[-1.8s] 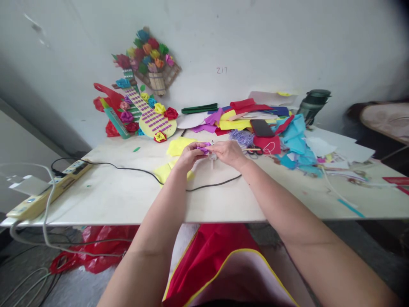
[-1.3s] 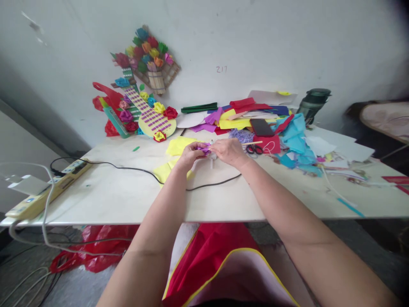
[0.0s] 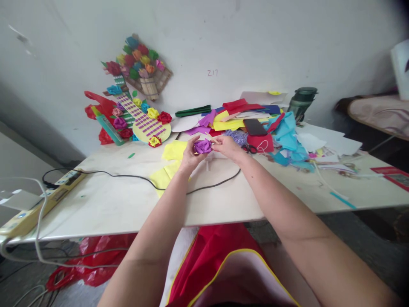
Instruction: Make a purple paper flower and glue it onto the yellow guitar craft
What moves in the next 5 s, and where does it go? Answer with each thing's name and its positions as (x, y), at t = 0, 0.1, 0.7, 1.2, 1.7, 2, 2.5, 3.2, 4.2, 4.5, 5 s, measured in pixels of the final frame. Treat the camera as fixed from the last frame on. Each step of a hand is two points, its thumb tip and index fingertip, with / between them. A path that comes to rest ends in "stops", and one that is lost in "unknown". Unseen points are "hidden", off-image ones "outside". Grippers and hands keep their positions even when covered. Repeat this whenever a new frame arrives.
purple paper flower: (203, 147) (204, 147) (207, 151) (200, 151) (194, 146) (193, 146) (193, 147) stops
thin wooden stick: (224, 147) (224, 147) (227, 146) (221, 138) (230, 148) (230, 148) (232, 147) (232, 146) (233, 147) (230, 148) (226, 149)
left hand: (209, 155)/(200, 137) (210, 156)/(202, 139) (203, 150)/(204, 144) (200, 152)/(198, 141) (194, 149)/(190, 139) (193, 149)/(189, 139) (193, 149)/(189, 140) (193, 149)/(189, 140) (195, 150)/(190, 140) (195, 149)/(190, 140) (197, 150)/(193, 141)
right hand: (212, 147)/(208, 145) (212, 147)/(208, 145) (214, 148)/(210, 147) (214, 137)/(213, 140) (211, 143)/(211, 145) (213, 143)/(212, 144) (214, 143)/(215, 145) (215, 144)/(216, 146) (214, 145)/(216, 147) (214, 145)/(216, 149) (212, 147)/(207, 140)

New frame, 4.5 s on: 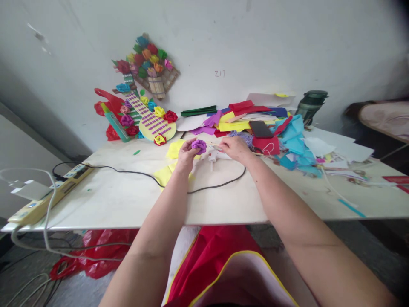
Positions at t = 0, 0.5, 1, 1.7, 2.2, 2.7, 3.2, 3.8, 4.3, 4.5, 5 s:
purple paper flower: (199, 147) (201, 148) (202, 149) (204, 150) stops
left hand: (201, 149)/(196, 139) (202, 150)/(199, 141) (203, 151)/(201, 141) (205, 152)/(202, 139) (205, 153)/(204, 141) (206, 154)/(205, 144) (206, 154)/(205, 146) stops
right hand: (219, 145)/(221, 149) (217, 147)/(212, 140) (218, 149)/(209, 140) (218, 149)/(208, 141) (218, 150)/(209, 142) (219, 150)/(209, 141) (217, 149)/(208, 143) (214, 149)/(210, 148) (216, 148)/(214, 150) stops

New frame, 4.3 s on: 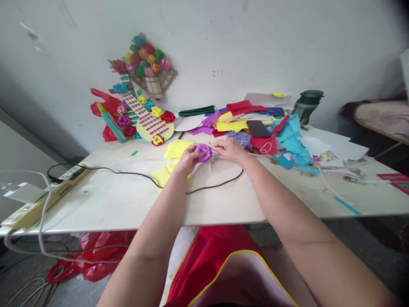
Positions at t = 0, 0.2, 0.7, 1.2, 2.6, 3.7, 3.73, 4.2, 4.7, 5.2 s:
purple paper flower: (203, 153) (203, 153) (203, 153) (203, 153) (199, 150) (196, 150) stops
left hand: (205, 155)/(203, 147) (204, 154)/(203, 147) (204, 155)/(203, 148) (204, 154)/(202, 148) (199, 148)/(193, 141) (196, 149)/(194, 141) stops

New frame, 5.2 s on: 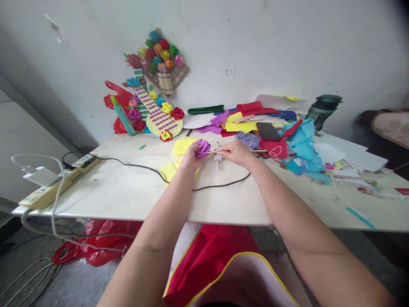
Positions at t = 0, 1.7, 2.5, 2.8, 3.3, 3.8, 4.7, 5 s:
thin wooden stick: (237, 152) (233, 155) stops
right hand: (219, 152)/(217, 153) (214, 153)/(214, 154) (212, 154)/(213, 155) (213, 155)/(209, 152) (213, 154)/(206, 151) (216, 156)/(206, 151) (215, 155)/(205, 150) (214, 154)/(209, 151)

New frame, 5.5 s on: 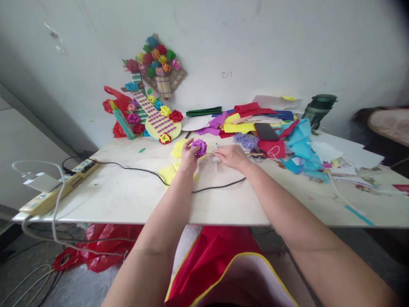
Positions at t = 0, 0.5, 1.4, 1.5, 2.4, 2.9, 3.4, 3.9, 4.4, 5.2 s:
purple paper flower: (199, 148) (199, 148) (202, 151) (202, 151) (204, 153) stops
left hand: (200, 147)/(193, 140) (202, 148)/(199, 143) (203, 150)/(202, 147) (203, 150)/(202, 147) (205, 152)/(206, 149) stops

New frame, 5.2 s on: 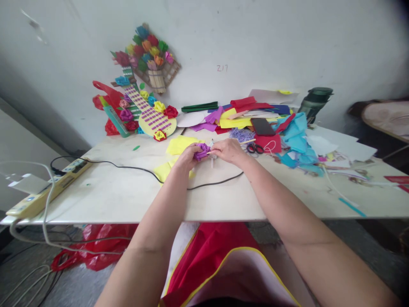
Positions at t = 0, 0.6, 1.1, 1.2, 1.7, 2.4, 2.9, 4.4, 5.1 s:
purple paper flower: (202, 151) (199, 149) (195, 144) (194, 143) (193, 145) (194, 144) (196, 144) (201, 146) (200, 146)
thin wooden stick: (231, 148) (230, 147) (232, 144) (232, 144) (232, 145) (231, 146) (231, 146) (227, 149) (223, 151)
left hand: (202, 152)/(202, 146) (199, 148)/(199, 143) (196, 144)/(193, 138) (196, 143)/(193, 139) (195, 143)/(190, 138) (196, 143)/(190, 137) (198, 144)/(192, 136) (202, 145)/(199, 140) (201, 145)/(198, 140)
right hand: (210, 152)/(211, 152) (212, 150)/(213, 151) (216, 144)/(217, 145) (217, 143)/(217, 144) (219, 141)/(217, 141) (218, 142)/(216, 143) (217, 143)/(216, 144) (213, 145)/(205, 137) (212, 144)/(207, 139)

